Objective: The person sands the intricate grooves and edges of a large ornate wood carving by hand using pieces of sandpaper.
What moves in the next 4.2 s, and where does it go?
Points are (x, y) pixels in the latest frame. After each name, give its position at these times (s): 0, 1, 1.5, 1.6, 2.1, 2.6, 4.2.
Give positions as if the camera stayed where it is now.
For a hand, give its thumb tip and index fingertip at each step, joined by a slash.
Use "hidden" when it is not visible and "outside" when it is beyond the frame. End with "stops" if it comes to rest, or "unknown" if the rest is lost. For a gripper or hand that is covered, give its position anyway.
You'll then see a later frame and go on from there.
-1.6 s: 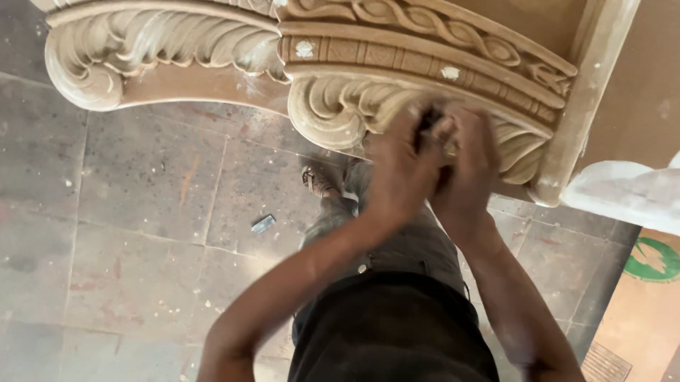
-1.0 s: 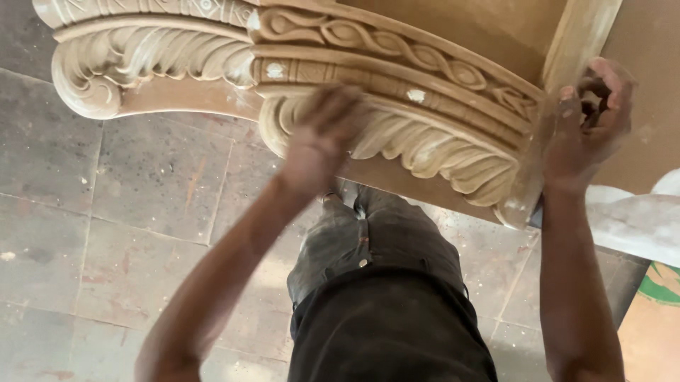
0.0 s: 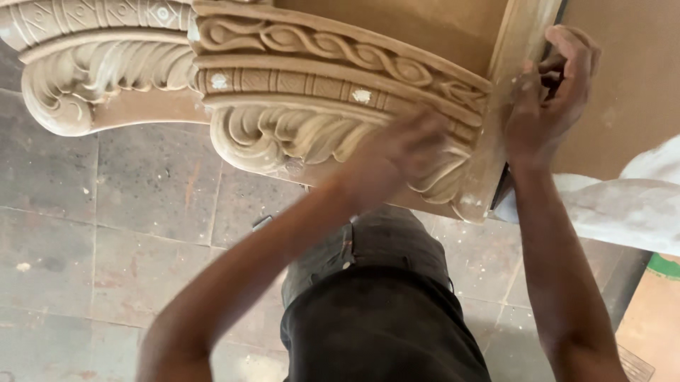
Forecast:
left hand: (422, 156)/(449, 134) (322, 122)/(333, 114) (337, 111)/(337, 95) (196, 104)/(213, 105) (242, 105)/(248, 96) (268, 124)/(287, 107) (458, 176)/(480, 150)
right hand: (525, 72)/(542, 43) (538, 82)/(549, 51) (537, 63)/(554, 45) (534, 66)/(553, 40) (545, 70)/(553, 44) (571, 79)/(570, 53) (539, 84)/(550, 60)

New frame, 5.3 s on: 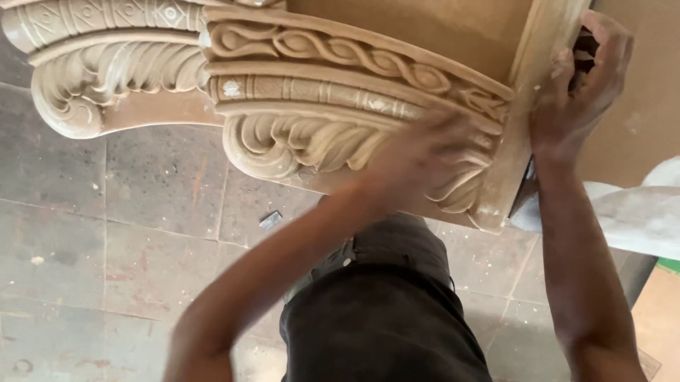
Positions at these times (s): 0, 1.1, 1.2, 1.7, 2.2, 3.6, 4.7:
folded gray sandpaper piece: hidden hidden hidden hidden (474, 90) (327, 81) (490, 96)
left hand: (462, 164)/(476, 154) (442, 168)/(471, 161) (453, 162)/(473, 157) (373, 117)/(392, 103) (453, 120)/(461, 94) (241, 98)/(226, 83) (246, 102)/(225, 82)
right hand: (564, 57)/(580, 27) (561, 60)/(595, 27) (555, 62)/(583, 34) (568, 59)/(586, 31) (456, 99)/(468, 71) (305, 87)/(330, 82) (484, 79)/(488, 63)

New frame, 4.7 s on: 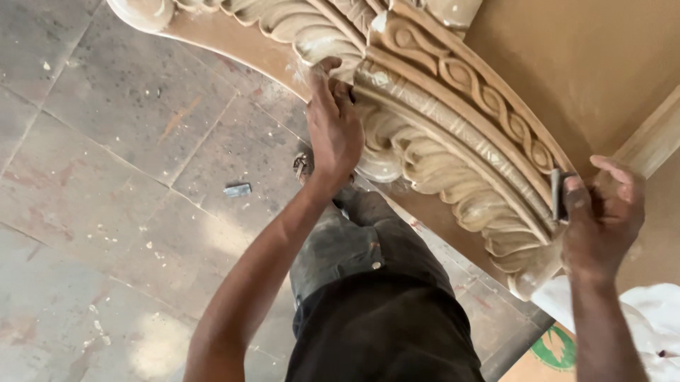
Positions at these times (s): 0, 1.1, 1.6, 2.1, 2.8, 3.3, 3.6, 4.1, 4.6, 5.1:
folded gray sandpaper piece: (559, 194) hidden hidden hidden (472, 145) (501, 126) (408, 53) (553, 185) (561, 201) (560, 212)
left hand: (335, 88)/(331, 62) (331, 95)/(318, 64) (333, 90)/(315, 60) (321, 91)/(301, 68) (332, 83)/(323, 53) (338, 90)/(337, 57) (351, 87)/(336, 58) (340, 87)/(339, 55) (355, 77)/(351, 48) (354, 83)/(390, 43)
right hand: (561, 179)/(570, 169) (369, 68)/(356, 60) (359, 79)/(340, 59) (378, 92)/(359, 72) (494, 167)/(482, 146) (490, 125)/(492, 120) (411, 67)/(413, 64) (550, 186)/(544, 189) (554, 201)/(550, 202) (567, 218)/(577, 212)

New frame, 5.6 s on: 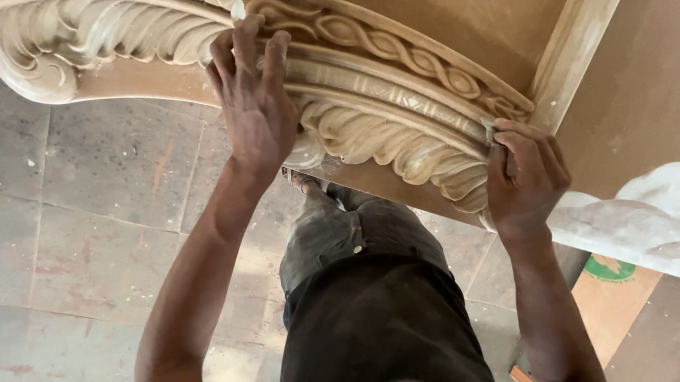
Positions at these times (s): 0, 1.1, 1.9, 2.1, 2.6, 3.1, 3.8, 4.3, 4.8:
folded gray sandpaper piece: (490, 132) (520, 139) (504, 128) (504, 125) (506, 120) (470, 109) (287, 39) (270, 44) (253, 49)
left hand: (259, 74)/(281, 36) (278, 73)/(295, 37) (275, 70)/(285, 44) (277, 68)/(288, 41) (269, 78)/(286, 49) (284, 67)/(290, 41) (238, 69)/(209, 29) (240, 65)/(201, 33) (251, 65)/(204, 24)
right hand: (501, 135)/(504, 137) (507, 134)/(520, 134) (501, 135)/(508, 127) (488, 113)/(478, 106) (506, 118)/(501, 103) (455, 109)/(460, 98) (281, 30)/(270, 24) (262, 38)/(253, 43) (262, 46)/(258, 46)

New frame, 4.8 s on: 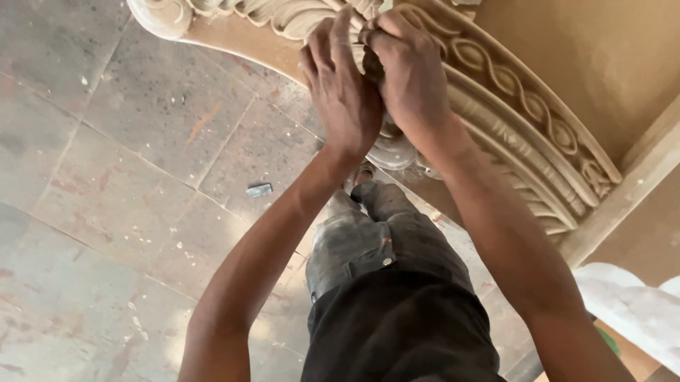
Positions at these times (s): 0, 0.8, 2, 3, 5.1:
folded gray sandpaper piece: (369, 48) (541, 161) (564, 168) hidden hidden
left hand: (361, 61)/(342, 12) (538, 166)/(538, 146) (555, 171)/(580, 168) (542, 169)/(565, 175) (541, 187)/(556, 190)
right hand: (378, 47)/(375, 46) (558, 192)/(564, 174) (627, 168)/(662, 159) (635, 171)/(661, 165) unknown

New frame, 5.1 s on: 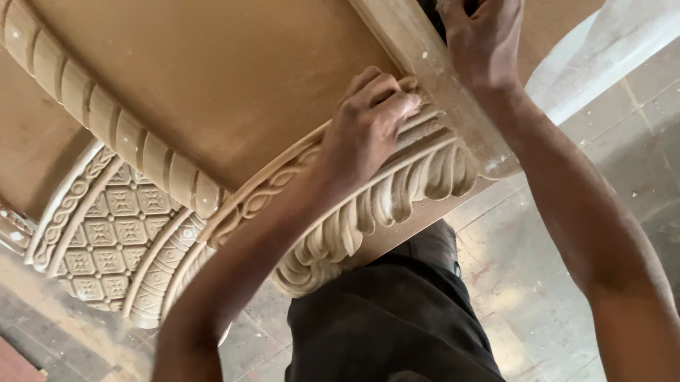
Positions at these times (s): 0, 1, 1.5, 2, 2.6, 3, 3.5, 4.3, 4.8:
folded gray sandpaper piece: hidden hidden hidden hidden (341, 114) (368, 106) (352, 106) (347, 158) (360, 179)
left hand: (407, 107)/(413, 99) (408, 99)/(414, 92) (420, 102)/(418, 101) (412, 101)/(413, 97) (325, 110)/(330, 91) (328, 164)/(311, 147) (357, 148)/(340, 134) (344, 182)/(317, 177) (332, 196)/(312, 177)

